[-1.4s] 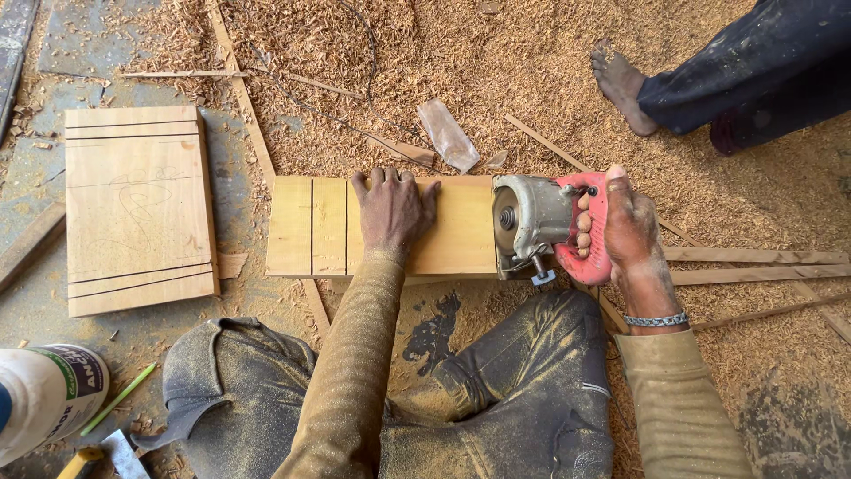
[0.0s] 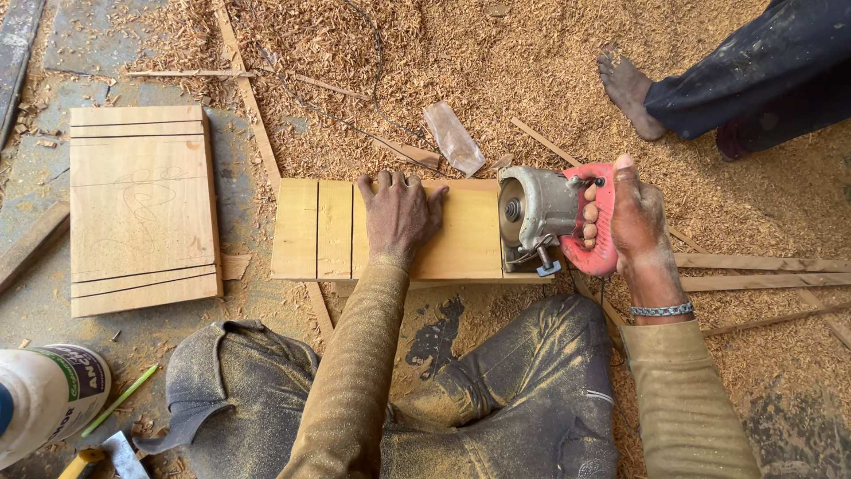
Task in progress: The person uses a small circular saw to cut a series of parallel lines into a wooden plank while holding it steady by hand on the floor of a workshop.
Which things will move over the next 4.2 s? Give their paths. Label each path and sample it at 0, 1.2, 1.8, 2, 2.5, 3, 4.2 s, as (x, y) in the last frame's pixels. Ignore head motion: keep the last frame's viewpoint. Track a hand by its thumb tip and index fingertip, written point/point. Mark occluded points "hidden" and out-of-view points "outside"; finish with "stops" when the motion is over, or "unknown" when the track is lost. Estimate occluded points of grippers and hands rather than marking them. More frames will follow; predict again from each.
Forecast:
small circular saw with red handle: (555, 220) (561, 159) (588, 299) (597, 303) (594, 296) (591, 280) (576, 228)
left hand: (444, 186)/(410, 197) (435, 188)/(404, 199) (426, 180)/(393, 192) (424, 184)/(392, 194) (424, 182)/(391, 195) (415, 183)/(394, 189) (418, 188)/(400, 197)
right hand: (628, 154)/(574, 179) (637, 89)/(585, 122) (662, 248)/(601, 255) (672, 259)/(611, 264) (669, 254)/(613, 267) (671, 233)/(613, 247) (655, 167)/(597, 187)

